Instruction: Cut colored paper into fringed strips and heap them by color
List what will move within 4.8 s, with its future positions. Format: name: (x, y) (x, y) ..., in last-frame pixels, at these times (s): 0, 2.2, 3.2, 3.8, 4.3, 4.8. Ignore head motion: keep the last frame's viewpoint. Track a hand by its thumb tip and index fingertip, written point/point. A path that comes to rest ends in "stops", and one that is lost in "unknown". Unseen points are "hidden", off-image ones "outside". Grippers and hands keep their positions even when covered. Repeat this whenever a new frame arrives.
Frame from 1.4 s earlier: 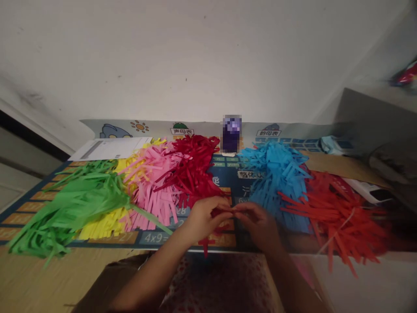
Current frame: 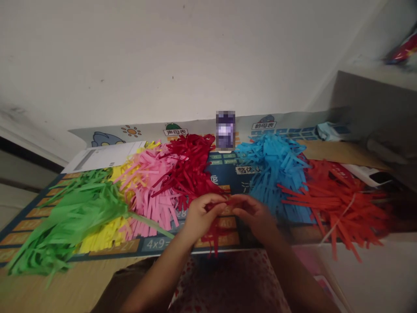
dark red paper tassel: (214, 228) (221, 224) (208, 240) (208, 225) (211, 224) (214, 225)
thin white tie strip: (339, 221) (353, 199) (258, 176) (229, 204) (231, 207) (232, 207)
left hand: (226, 205)/(225, 203) (231, 201)/(230, 200) (227, 212)/(225, 217) (212, 197)/(208, 196) (212, 198)/(211, 193) (215, 198)/(212, 195)
right hand: (233, 207)/(230, 202) (410, 156)/(385, 167) (258, 173)/(253, 175) (231, 201)/(224, 210) (234, 208)/(226, 219) (233, 208)/(226, 219)

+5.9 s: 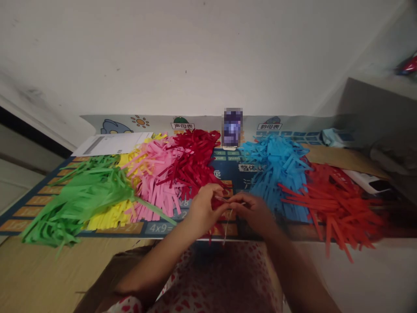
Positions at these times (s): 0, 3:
left hand: (230, 204)/(223, 194) (196, 153)/(193, 153)
right hand: (229, 203)/(227, 204) (255, 200)/(251, 197)

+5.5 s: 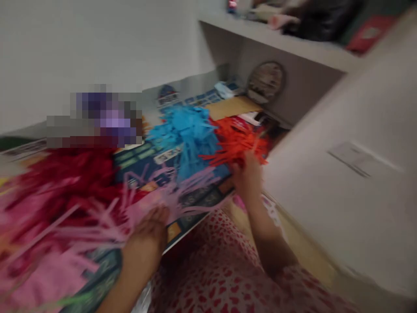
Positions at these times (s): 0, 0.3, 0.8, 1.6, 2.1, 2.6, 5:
pink fringed paper sheet: (151, 204) (164, 203) (154, 211) (154, 209) (159, 205) (157, 201) (154, 213)
left hand: (162, 228)/(171, 209) (167, 229)/(171, 214) (142, 220)/(142, 225) (138, 214)/(137, 219) (145, 216)/(150, 213) (142, 219)/(152, 213) unknown
right hand: (223, 172)/(215, 160) (181, 219)/(170, 219) (166, 201)/(171, 203) (161, 194)/(172, 197) (162, 194)/(173, 196) (167, 204)/(169, 205) (167, 212)/(161, 214)

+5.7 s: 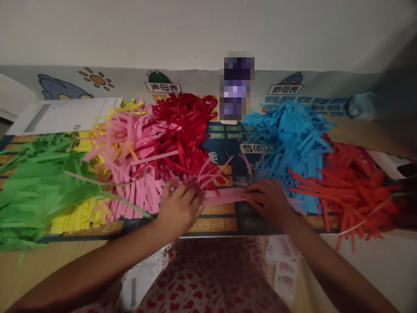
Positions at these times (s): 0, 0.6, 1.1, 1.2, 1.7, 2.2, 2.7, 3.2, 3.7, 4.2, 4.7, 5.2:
left hand: (204, 202)/(202, 197) (208, 205)/(200, 183) (212, 196)/(208, 200) (212, 193)/(206, 202) (218, 203)/(210, 176) (213, 192)/(209, 197) (213, 191)/(207, 195) (220, 204)/(217, 202) (220, 196)/(216, 197) (209, 198)/(208, 199) (210, 192)/(205, 197) (209, 193)/(213, 191)
right hand: (246, 197)/(242, 195) (246, 197)/(242, 197) (244, 193)/(245, 195) (243, 190)/(246, 194) (243, 189)/(247, 193) (242, 188)/(246, 192) (242, 187)/(247, 190) (245, 196)/(242, 195) (230, 197)/(229, 196) (245, 191)/(245, 191) (243, 187)/(247, 190) (244, 186)/(244, 187)

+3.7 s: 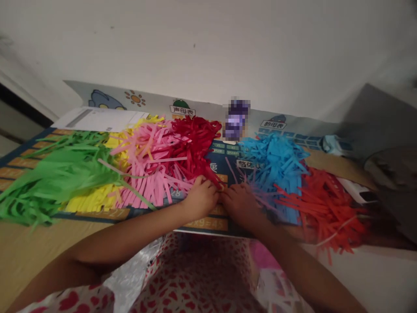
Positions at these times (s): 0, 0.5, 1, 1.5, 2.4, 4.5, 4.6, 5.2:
pink fringed paper sheet: (220, 194) (224, 196) (223, 196) (223, 195) (219, 194) (225, 192) (226, 191) (217, 209)
left hand: (217, 198)/(214, 199) (208, 197)/(207, 199) (210, 193)/(204, 197) (209, 193)/(212, 193) (217, 197)/(214, 195) unknown
right hand: (225, 199)/(225, 199) (238, 197)/(238, 198) (237, 195)/(240, 197) (238, 194)/(238, 194) (223, 195)/(226, 195) (227, 194)/(226, 196) (231, 198)/(225, 194) (229, 214)/(222, 199)

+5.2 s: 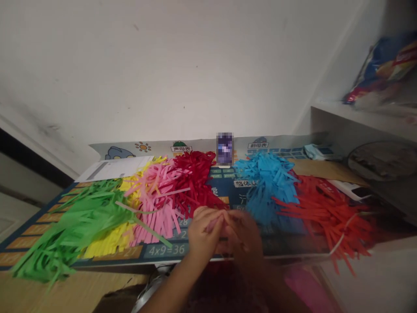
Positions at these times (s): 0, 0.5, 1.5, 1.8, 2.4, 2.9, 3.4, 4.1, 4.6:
pink fringed paper sheet: (218, 224) (220, 232) (209, 240) (216, 246) (217, 251) (214, 243) (218, 239) (222, 243) (220, 245)
left hand: (221, 215)/(226, 215) (220, 214)/(224, 216) (214, 205)/(221, 211) (225, 211)/(231, 223) (229, 220)/(233, 220) (231, 217)/(229, 218) (232, 212)/(227, 216) (231, 214)/(234, 212) (230, 217)/(234, 216)
right hand: (229, 227)/(221, 214) (225, 212)/(221, 215) (223, 201)/(222, 202) (231, 213)/(230, 214) (235, 217)/(234, 219) (234, 215)/(234, 219) (234, 213)/(230, 215) (237, 212)/(234, 213) (237, 215)/(234, 217)

